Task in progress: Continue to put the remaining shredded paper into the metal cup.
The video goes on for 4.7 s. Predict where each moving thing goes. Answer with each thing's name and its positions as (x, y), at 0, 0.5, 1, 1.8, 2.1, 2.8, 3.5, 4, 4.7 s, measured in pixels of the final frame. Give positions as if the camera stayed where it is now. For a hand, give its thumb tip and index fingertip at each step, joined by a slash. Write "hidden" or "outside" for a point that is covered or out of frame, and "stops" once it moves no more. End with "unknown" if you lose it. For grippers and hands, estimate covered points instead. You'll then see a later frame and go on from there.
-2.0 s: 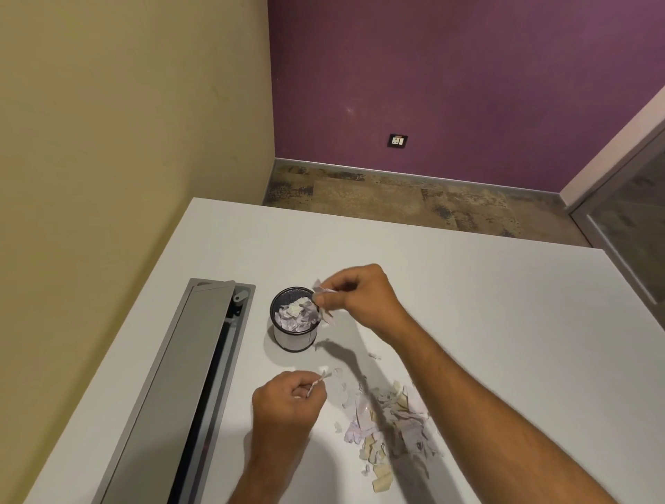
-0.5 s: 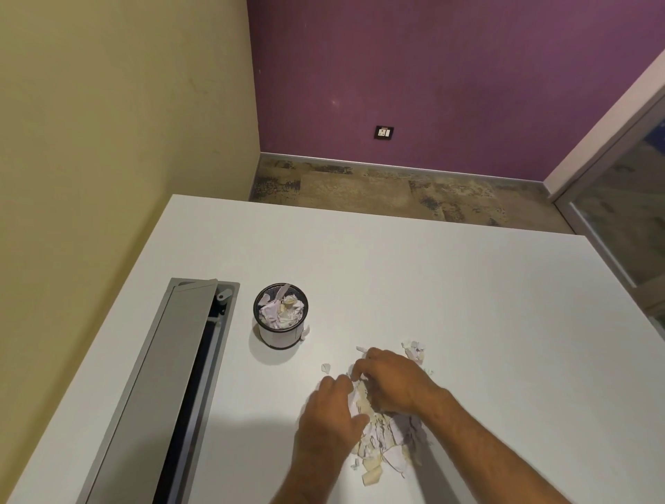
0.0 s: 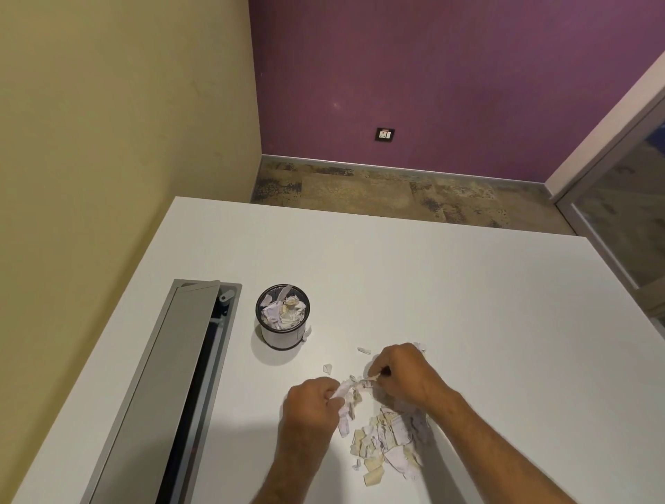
bunch of paper scraps: (344, 390) (308, 386) (263, 316) (277, 310) stops
bunch of paper scraps: (368, 379) (316, 305) hidden hidden hidden hidden hidden hidden hidden
bunch of paper scraps: hidden hidden hidden (343, 422) (343, 422) (343, 422) (345, 407) (343, 397) (280, 366)
left hand: (343, 398)/(340, 395) (304, 388)/(309, 378) (251, 315)/(254, 300) (330, 347)/(345, 312) (338, 374)/(331, 324) (335, 428)/(334, 387) (350, 422)/(343, 381) (337, 397)/(345, 390) (290, 368)/(287, 357)
right hand: (386, 374)/(370, 371) (325, 309)/(322, 302) (289, 314)/(278, 308) (355, 371)/(365, 374) (349, 388)/(345, 382) (360, 394)/(356, 396) (371, 415)/(361, 410) (357, 399)/(347, 399) (326, 319)/(326, 310)

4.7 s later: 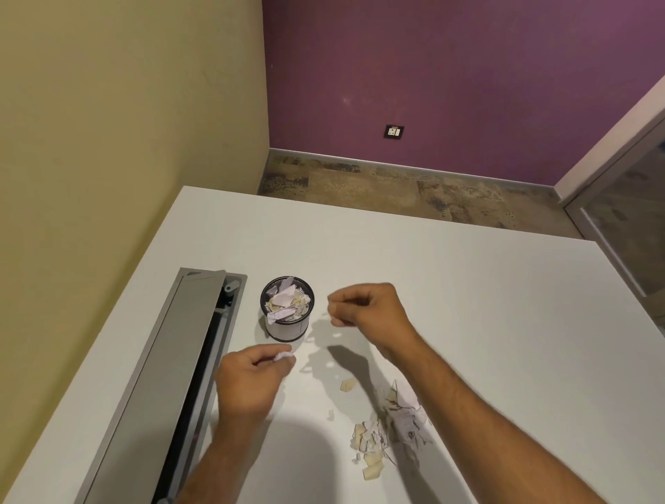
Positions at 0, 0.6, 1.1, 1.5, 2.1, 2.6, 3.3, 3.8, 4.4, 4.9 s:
bunch of paper scraps: (284, 356) (249, 277) (242, 275) (250, 276) hidden hidden hidden hidden hidden hidden
bunch of paper scraps: (418, 349) (418, 349) (418, 349) (419, 348) (420, 347) (422, 347) (399, 364) (362, 325) (289, 301) hidden
bunch of paper scraps: hidden hidden hidden hidden hidden (360, 434) (357, 418) (350, 417) (286, 317) hidden
left hand: (294, 359)/(291, 348) (256, 279)/(254, 269) (250, 277)/(246, 266) (259, 280)/(254, 269) (280, 306)/(287, 298) (312, 309)/(317, 299) (358, 450)/(356, 413) (349, 425)/(350, 416) (285, 324)/(280, 313) (289, 301)/(290, 283)
right hand: (331, 311)/(331, 303) (283, 303)/(283, 299) (289, 314)/(294, 316) (286, 304)/(286, 305) (372, 307)/(352, 305) (427, 358)/(421, 341) (403, 365)/(397, 358) (364, 326)/(364, 320) (309, 295)/(286, 289) (393, 332)/(380, 321)

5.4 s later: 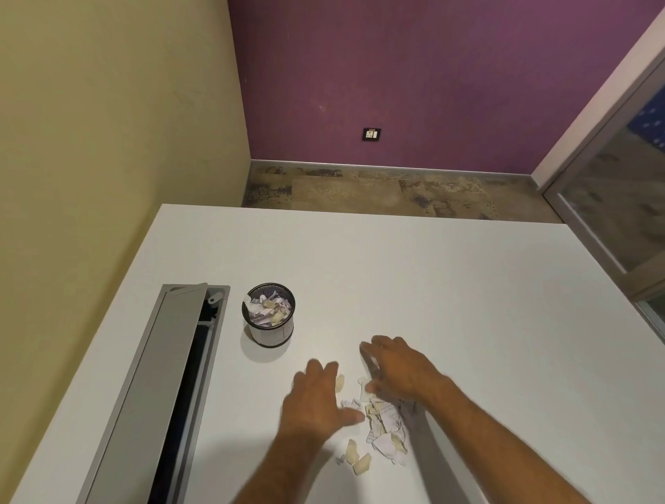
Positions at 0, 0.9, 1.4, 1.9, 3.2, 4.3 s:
bunch of paper scraps: (351, 404) (338, 401) (304, 387) (253, 312) hidden hidden
bunch of paper scraps: hidden hidden (300, 297) (264, 298) hidden hidden
left hand: (364, 416)/(338, 369) (333, 404)/(337, 399) (310, 393)/(306, 386) (250, 318)/(248, 305) (369, 401)/(366, 376) (343, 398)/(349, 398)
right hand: (369, 388)/(368, 354) (371, 370)/(358, 372) (291, 279)/(287, 270) (279, 290)/(265, 289) (405, 374)/(396, 367) (395, 359)/(396, 349)

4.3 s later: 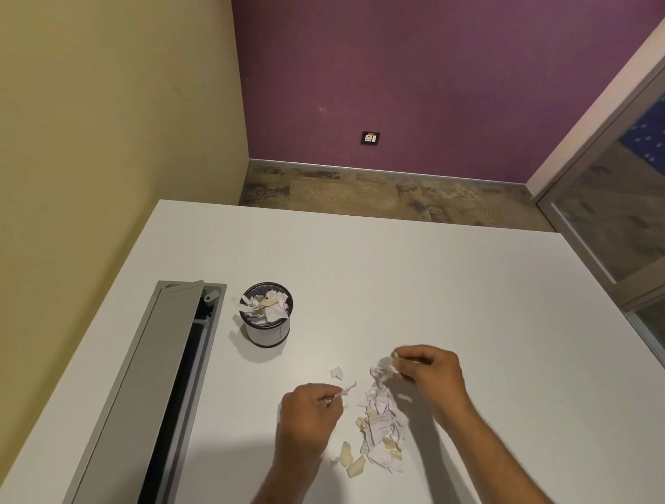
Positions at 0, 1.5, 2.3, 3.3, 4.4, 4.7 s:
bunch of paper scraps: (389, 364) (262, 311) hidden hidden hidden hidden
bunch of paper scraps: (345, 391) (247, 283) hidden hidden hidden hidden
bunch of paper scraps: hidden hidden (377, 370) (376, 372) (261, 306) hidden
left hand: (339, 400)/(345, 400) (241, 288)/(244, 280) (347, 401)/(343, 358) (342, 450)/(339, 455) (243, 303)/(243, 296) (262, 297)/(262, 294)
right hand: (392, 362)/(394, 351) (280, 306)/(261, 314) (389, 388)/(372, 359) (388, 371)/(380, 367) (275, 301)/(262, 300) (302, 307)/(280, 308)

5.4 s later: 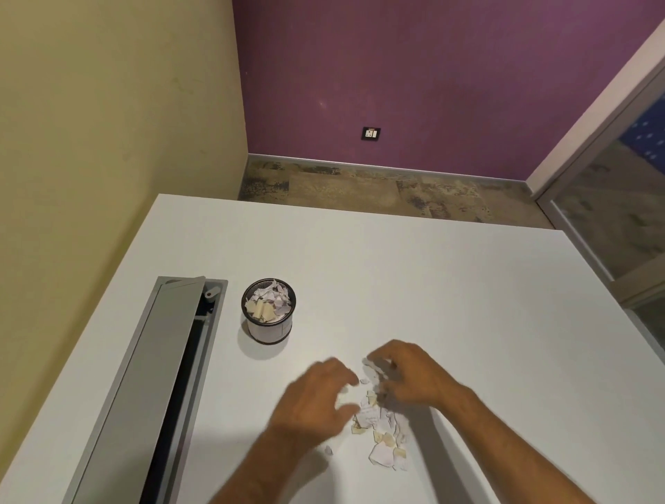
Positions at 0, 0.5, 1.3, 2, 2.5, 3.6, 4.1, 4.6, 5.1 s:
bunch of paper scraps: hidden (374, 399) (367, 355) (260, 303) hidden hidden hidden hidden hidden
bunch of paper scraps: hidden (367, 419) (329, 394) (240, 305) hidden hidden hidden hidden hidden
bunch of paper scraps: hidden hidden hidden hidden hidden hidden (365, 439) (353, 430) (271, 374)
bunch of paper scraps: hidden hidden hidden hidden hidden (372, 434) (374, 431) (372, 401) (257, 295)
left hand: (357, 411)/(357, 386) (356, 447)/(359, 447) (329, 403)/(324, 406) (246, 305)/(247, 299) (259, 296)/(251, 299) (396, 502)/(356, 437) (366, 454)/(359, 438) (353, 436)/(349, 433) (273, 382)/(272, 384)
right hand: (384, 395)/(374, 379) (391, 401)/(374, 390) (372, 371)/(374, 366) (275, 300)/(267, 295) (309, 313)/(305, 292) (380, 428)/(373, 415) (379, 432)/(377, 429) (375, 404)/(378, 395) (262, 293)/(255, 287)

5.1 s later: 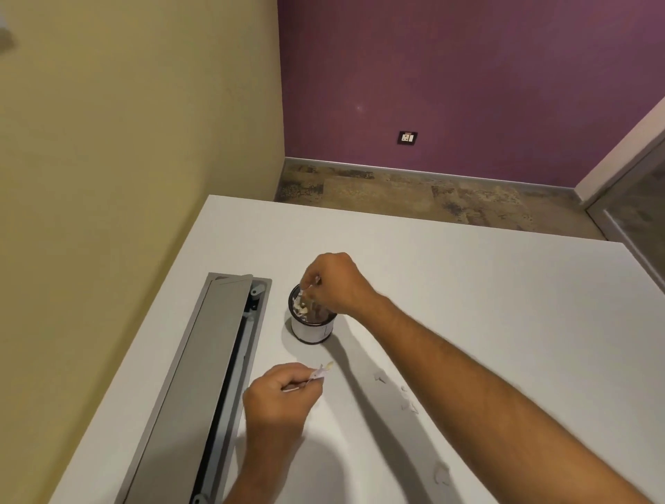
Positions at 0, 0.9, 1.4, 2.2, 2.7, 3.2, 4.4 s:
bunch of paper scraps: (319, 373) (268, 325) (312, 300) hidden hidden hidden hidden
left hand: (321, 381)/(321, 384) (269, 331)/(268, 323) (304, 301)/(308, 297) (375, 362)/(380, 333) (428, 416)/(406, 382) (412, 393)/(410, 396) (372, 424)/(375, 428)
right hand: (310, 293)/(303, 288) (311, 306)/(312, 308) (343, 294)/(324, 286) (444, 503)/(455, 463) (437, 456)/(431, 447) (428, 404)/(444, 408) (410, 394)/(406, 393)

